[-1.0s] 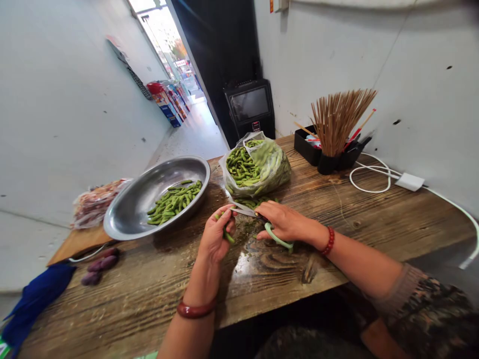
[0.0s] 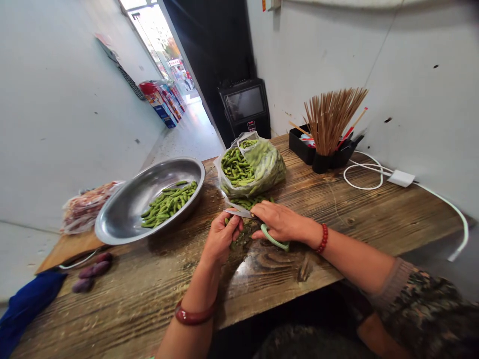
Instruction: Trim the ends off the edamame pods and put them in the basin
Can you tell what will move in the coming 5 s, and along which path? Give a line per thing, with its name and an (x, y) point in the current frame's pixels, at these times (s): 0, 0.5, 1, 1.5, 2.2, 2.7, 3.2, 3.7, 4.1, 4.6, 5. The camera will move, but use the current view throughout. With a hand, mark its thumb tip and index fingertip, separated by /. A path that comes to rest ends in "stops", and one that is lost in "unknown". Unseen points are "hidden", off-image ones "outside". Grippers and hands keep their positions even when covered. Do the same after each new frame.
scissors with pale green handle: (256, 217) (257, 219) (262, 202) (276, 184) (272, 186) (267, 198) (257, 212) (257, 212) (260, 211) (255, 218) (255, 218)
handful of edamame pods: (228, 224) (230, 223) (187, 200) hidden hidden hidden hidden hidden hidden hidden hidden
small pile of edamame pods: (245, 203) (245, 203) (245, 203) (245, 203) (240, 225) (238, 239) stops
handful of edamame pods: hidden hidden hidden hidden hidden hidden (243, 216) (246, 218) (240, 218) (226, 216) (229, 217)
left hand: (242, 215)/(243, 218) (241, 215)/(239, 223) (203, 193)/(205, 196) (246, 214)/(248, 203) (244, 224)/(250, 217) (235, 209)/(231, 199) (245, 215)/(243, 207) (253, 223)/(254, 218) (242, 218)/(240, 217) (236, 215)/(236, 211) (241, 217)/(239, 214)
right hand: (254, 239)/(254, 222) (254, 233)/(255, 222) (255, 214)/(259, 204) (262, 193)/(267, 186) (262, 197)/(264, 189) (257, 209)/(257, 199) (250, 226)/(252, 218) (253, 222)/(251, 215) (253, 222)/(251, 211) (252, 240)/(248, 219) (250, 241)/(248, 219)

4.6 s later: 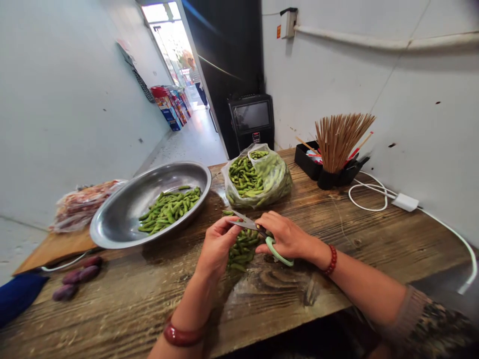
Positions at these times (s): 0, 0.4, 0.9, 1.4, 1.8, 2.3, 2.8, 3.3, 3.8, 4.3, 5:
scissors with pale green handle: (262, 230) (261, 231) (262, 231) (262, 234) (261, 235) (263, 232) (264, 230) (263, 232) (263, 232) (263, 233) (275, 210)
left hand: (244, 226)/(243, 221) (249, 229)/(246, 225) (250, 228)/(250, 227) (250, 230)/(250, 230) (250, 231)/(249, 232) (249, 230)/(247, 228) (240, 224)/(235, 220) (244, 227)/(241, 222) (246, 229)/(241, 226) (247, 230)/(243, 226) (244, 222)/(243, 221)
right hand: (257, 254)/(255, 231) (256, 255)/(255, 231) (257, 254)/(255, 230) (256, 257)/(257, 236) (258, 251)/(259, 239) (260, 247)/(263, 236) (258, 253)/(259, 231) (258, 253)/(259, 233) (259, 255)/(259, 235) (260, 249)/(260, 236) (266, 222)/(270, 214)

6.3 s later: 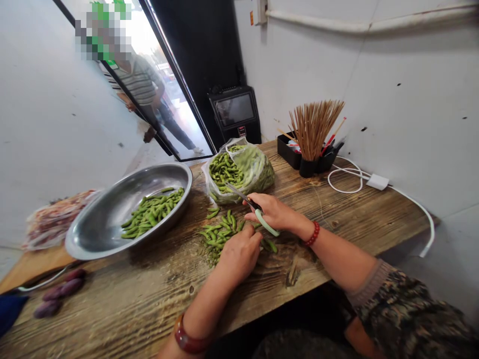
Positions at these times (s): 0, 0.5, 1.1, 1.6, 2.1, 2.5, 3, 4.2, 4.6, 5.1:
scissors with pale green handle: (253, 205) (255, 207) (254, 206) (250, 221) (248, 225) stops
handful of edamame pods: hidden hidden (232, 219) (217, 221) (217, 225) (216, 225) (217, 225) (213, 225) (216, 226) (216, 228)
left hand: (255, 242)/(260, 242) (258, 243)/(259, 242) (234, 223)/(234, 220) (223, 219)/(222, 218) (229, 222)/(229, 221) (229, 223)/(228, 221) (230, 224)/(229, 222) (221, 221)/(217, 218) (226, 223)/(224, 219) (228, 225)/(229, 222)
right hand: (246, 218)/(247, 208) (246, 218)/(247, 209) (246, 219)/(245, 208) (246, 242)/(242, 222) (243, 248)/(243, 229) (245, 245)/(247, 232) (243, 249)/(247, 232) (244, 243)/(246, 229) (244, 246)/(243, 229) (245, 251)/(245, 231)

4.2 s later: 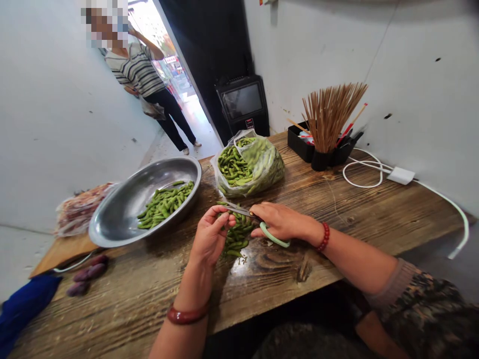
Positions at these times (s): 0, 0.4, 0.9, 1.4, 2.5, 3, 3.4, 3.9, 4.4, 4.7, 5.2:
scissors with pale green handle: (256, 217) (256, 218) (257, 220) (256, 222) (264, 198) (259, 208) (262, 204) (261, 203) (258, 216) (256, 218) (257, 222)
handful of edamame pods: (223, 217) (225, 219) (226, 220) (226, 220) hidden (233, 217) (235, 215) (238, 213) (224, 218) stops
left hand: (231, 214)/(226, 210) (236, 216)/(234, 212) (238, 219)/(239, 215) (238, 219)/(239, 217) (264, 226)/(263, 224) (245, 214)/(243, 214) (248, 233)/(254, 233) (245, 222)/(243, 222) (237, 215)/(237, 213) (240, 218)/(241, 214) (240, 220)/(241, 218)
right hand: (254, 236)/(256, 222) (254, 239)/(253, 222) (255, 245)/(254, 224) (254, 238)/(256, 225) (257, 211)/(259, 202) (255, 221)/(256, 211) (256, 215)/(257, 206) (255, 217)/(258, 211) (254, 238)/(251, 218) (253, 245)/(251, 222) (254, 240)/(257, 227)

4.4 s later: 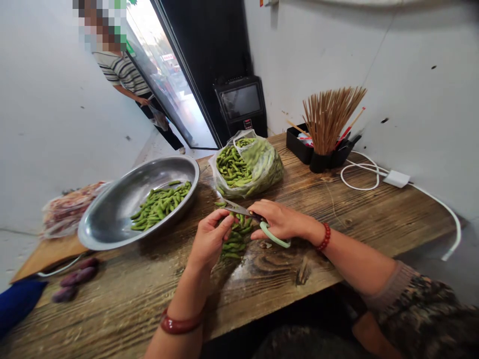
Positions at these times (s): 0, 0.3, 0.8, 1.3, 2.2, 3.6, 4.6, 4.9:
handful of edamame pods: (223, 219) (225, 221) (225, 223) (220, 215) (224, 220) (214, 227) (220, 220) (221, 221)
left hand: (236, 217)/(236, 214) (239, 220)/(240, 216) (239, 221)/(240, 219) (231, 214)/(229, 213) (238, 218)/(239, 215) (220, 213)/(220, 218) (234, 217)/(233, 217) (235, 218)/(235, 215)
right hand: (253, 240)/(250, 219) (252, 247)/(250, 223) (253, 242)/(256, 229) (252, 233)/(256, 222) (252, 244)/(252, 225) (253, 228)/(257, 216) (253, 228)/(255, 216) (254, 243)/(253, 222)

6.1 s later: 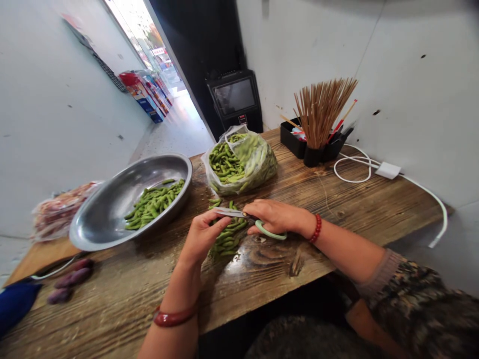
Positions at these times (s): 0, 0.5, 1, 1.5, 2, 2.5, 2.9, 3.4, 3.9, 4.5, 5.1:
scissors with pale green handle: (251, 217) (252, 209) (250, 212) (250, 213) (250, 214) (251, 217) (252, 218) (255, 201) (255, 204) (255, 205) (252, 212)
left hand: (233, 219)/(235, 216) (219, 208)/(215, 210) (218, 210)/(209, 211) (230, 214)/(229, 208) (232, 214)/(233, 214) (233, 216)/(234, 214) (231, 216)/(232, 217) (218, 209)/(216, 207) (245, 225)/(243, 227) (228, 213)/(229, 209) (229, 212)/(227, 211)
right hand: (250, 235)/(252, 224) (248, 225)/(250, 214) (247, 236)/(246, 216) (246, 236)/(248, 217) (247, 239)/(249, 219) (247, 235)/(251, 222) (250, 233)/(254, 222) (249, 217)/(252, 208) (248, 219)/(251, 210) (248, 220)/(251, 211) (249, 236)/(250, 217)

